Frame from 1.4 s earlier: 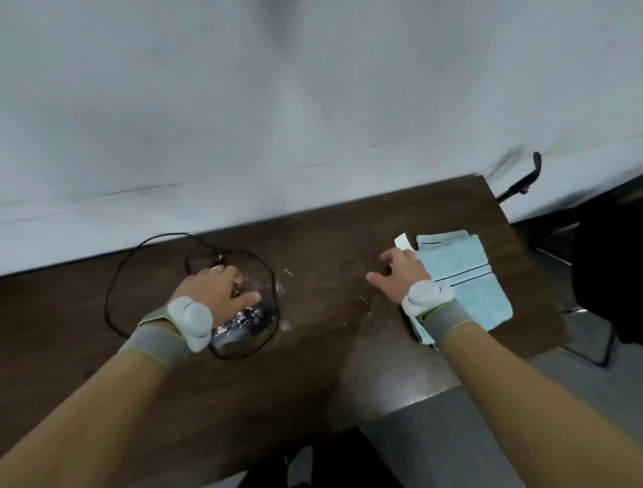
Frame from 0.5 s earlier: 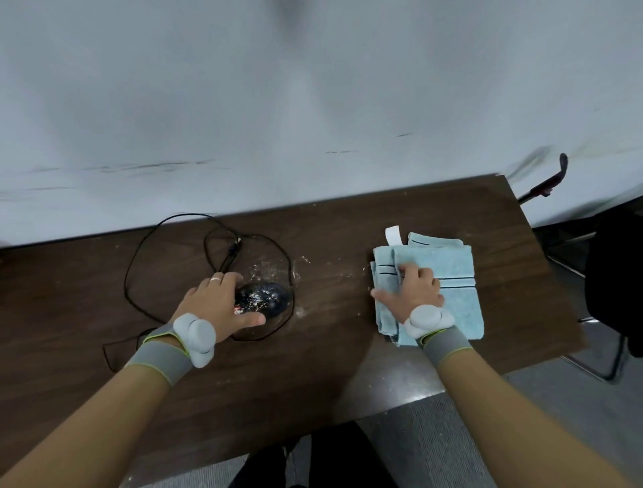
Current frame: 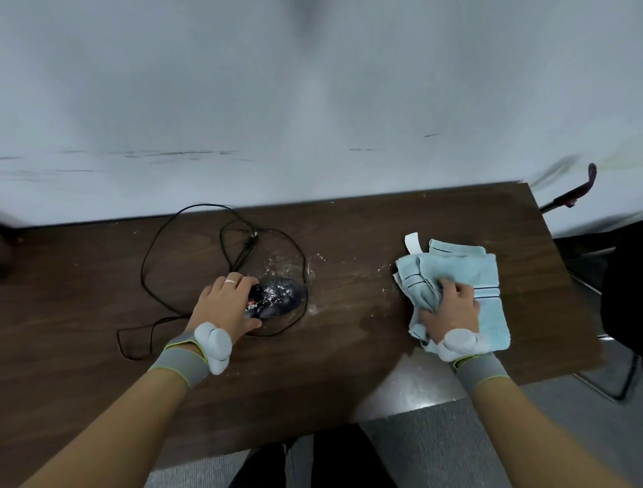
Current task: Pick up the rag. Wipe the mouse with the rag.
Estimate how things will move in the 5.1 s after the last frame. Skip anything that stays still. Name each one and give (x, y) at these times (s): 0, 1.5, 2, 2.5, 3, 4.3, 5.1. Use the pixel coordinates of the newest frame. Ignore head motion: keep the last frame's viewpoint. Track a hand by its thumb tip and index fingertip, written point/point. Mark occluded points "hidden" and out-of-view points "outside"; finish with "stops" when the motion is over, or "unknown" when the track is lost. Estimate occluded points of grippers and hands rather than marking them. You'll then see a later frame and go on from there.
light blue striped rag: (452, 292) (334, 273) (314, 283) (318, 292) (340, 283) (334, 290) (375, 273)
black wired mouse: (273, 297) (286, 306) (281, 319) (283, 314) (284, 309) (277, 306) (294, 296)
left hand: (262, 322)/(257, 281) (276, 321)/(272, 283) (275, 322)/(271, 285) (273, 322)/(270, 285) (275, 321)/(272, 283) (276, 319)/(270, 280) (310, 292)/(299, 260)
right hand: (424, 311)/(441, 283) (331, 290)/(310, 266) (317, 309)/(291, 283) (323, 325)/(295, 297) (328, 302)/(313, 275) (328, 313)/(314, 280) (384, 286)/(376, 252)

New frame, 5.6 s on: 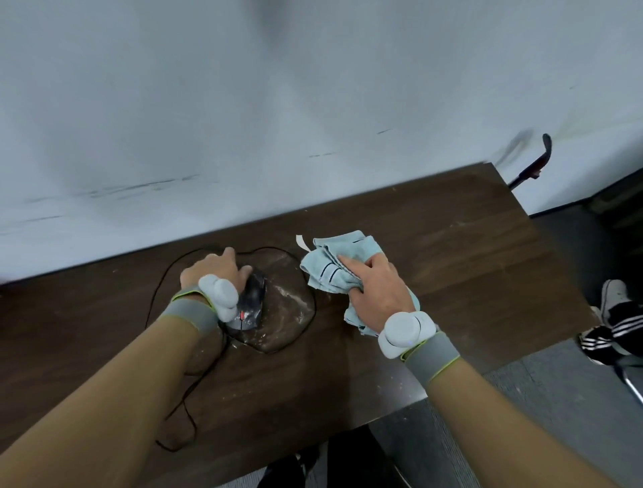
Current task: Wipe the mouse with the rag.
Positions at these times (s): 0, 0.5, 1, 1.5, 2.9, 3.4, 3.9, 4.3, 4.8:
light blue striped rag: (350, 268) (340, 270) (311, 282) (329, 279) (323, 271) (324, 260) (324, 263) (330, 264) (341, 262)
black wired mouse: (249, 299) (246, 307) (258, 311) (258, 300) (256, 296) (259, 289) (271, 299) (264, 298) (260, 293)
left hand: (249, 267)/(233, 258) (231, 294)/(266, 270) (254, 317)/(252, 274) (258, 314)/(250, 272) (263, 308)/(248, 289) (266, 298)/(246, 287) (256, 323)/(257, 285) (253, 320)/(252, 281) (265, 315)/(236, 292)
right hand: (355, 282)/(341, 250) (339, 283)/(324, 254) (295, 309)/(277, 279) (311, 309)/(291, 282) (313, 296)/(294, 268) (315, 282)/(297, 256) (307, 280)/(298, 272) (313, 286)/(307, 278) (341, 274)/(335, 250)

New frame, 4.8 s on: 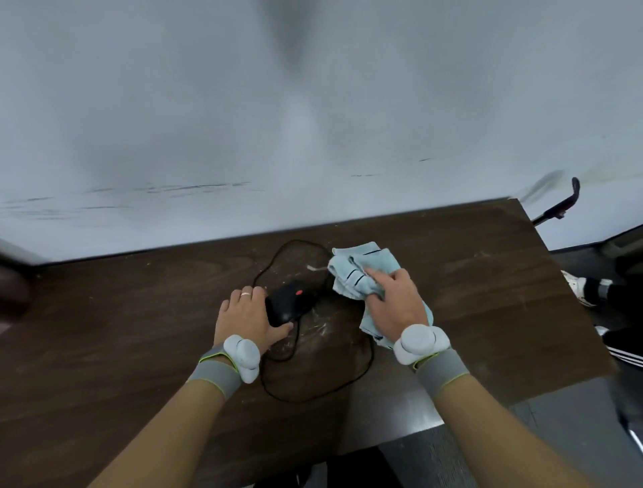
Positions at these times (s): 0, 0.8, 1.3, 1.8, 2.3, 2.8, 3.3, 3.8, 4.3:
light blue striped rag: (372, 280) (418, 249) (348, 288) (347, 297) (344, 300) (346, 276) (325, 268) (332, 274) (398, 260)
black wired mouse: (288, 301) (298, 314) (301, 318) (291, 313) (288, 303) (302, 308) (302, 305) (300, 315) (305, 309)
left hand: (293, 323)/(265, 297) (288, 305)/(322, 286) (279, 320)/(290, 298) (298, 321)/(301, 288) (296, 315)/(288, 295) (304, 291)/(285, 306) (321, 304)/(289, 285) (305, 322)/(289, 288) (303, 329)/(289, 291)
right hand: (371, 291)/(366, 267) (430, 249)/(432, 220) (327, 307)/(316, 293) (330, 323)/(320, 293) (339, 334)/(320, 297) (339, 308)/(326, 270) (317, 291)/(303, 270) (322, 301)/(311, 277) (414, 263)/(413, 238)

